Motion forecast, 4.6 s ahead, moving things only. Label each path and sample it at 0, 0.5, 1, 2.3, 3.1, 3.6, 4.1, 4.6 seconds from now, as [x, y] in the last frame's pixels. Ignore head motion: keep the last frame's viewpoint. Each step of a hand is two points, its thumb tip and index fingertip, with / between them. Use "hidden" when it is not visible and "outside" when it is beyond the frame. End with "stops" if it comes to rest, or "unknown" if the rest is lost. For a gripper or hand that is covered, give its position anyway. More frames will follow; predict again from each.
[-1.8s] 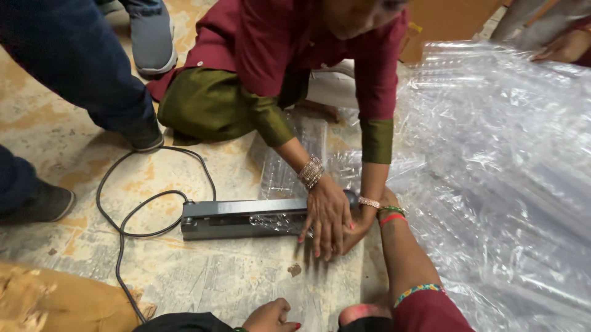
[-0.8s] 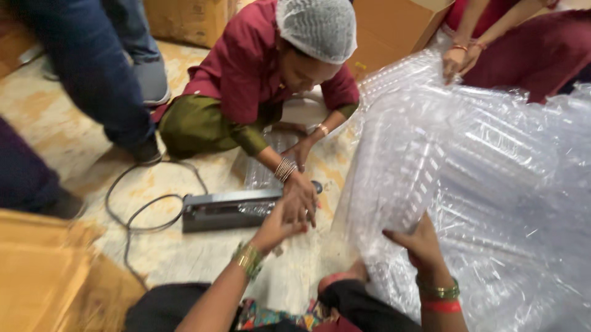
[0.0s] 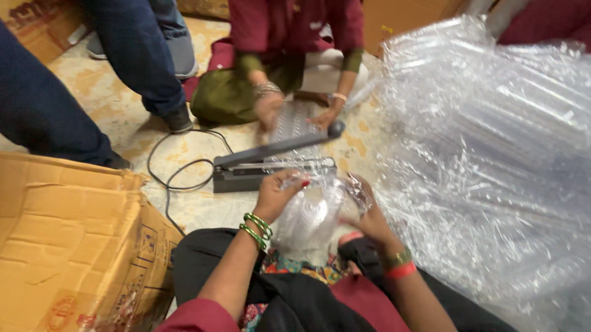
clear bag of ribbed plastic trays: [309, 217] [308, 218] [309, 218] [296, 222] [300, 225] [299, 226] [297, 224] [297, 217]
left hand: [304, 183]/[304, 178] [282, 180]/[286, 175] [285, 168]/[289, 164] [268, 144]/[267, 146] [265, 161]/[260, 164] [262, 161]/[259, 162] [259, 158]/[256, 160] [288, 214]/[256, 205]
right hand: [340, 216]/[347, 185] [380, 206]/[390, 204] [317, 242]/[320, 226] [331, 206]/[334, 203] [332, 154]/[340, 164] [329, 151]/[338, 162] [327, 146]/[338, 161] [339, 133]/[353, 132]

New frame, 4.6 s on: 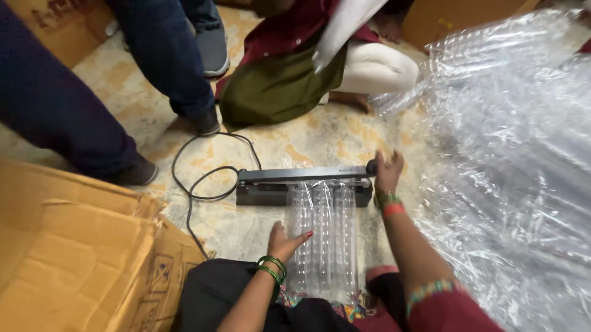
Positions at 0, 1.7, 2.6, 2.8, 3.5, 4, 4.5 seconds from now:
clear bag of ribbed plastic trays: hidden hidden [549, 272] [549, 272] outside [413, 244] [331, 267]
left hand: [313, 232]/[279, 217] [355, 290]/[345, 276] [343, 284]/[340, 268] [395, 284]/[393, 269] [314, 260]/[314, 249] [365, 187]/[355, 145] [357, 272]/[366, 232]
right hand: [379, 149]/[394, 145] [442, 58]/[457, 44] outside [481, 232]/[509, 220] outside [547, 165]/[550, 163] [382, 238]/[394, 232]

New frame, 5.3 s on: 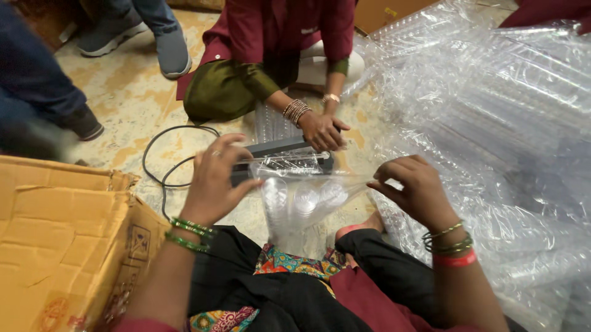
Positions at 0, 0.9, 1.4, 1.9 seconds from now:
clear bag of ribbed plastic trays: [300, 207] [300, 200] [408, 219] [390, 218]
left hand: [263, 187]/[242, 155] [268, 148]/[274, 151] [395, 117]/[400, 125] [387, 120]/[389, 130]
right hand: [369, 186]/[382, 181] [313, 245]/[318, 223] [404, 280]/[397, 253] [401, 282]/[386, 257]

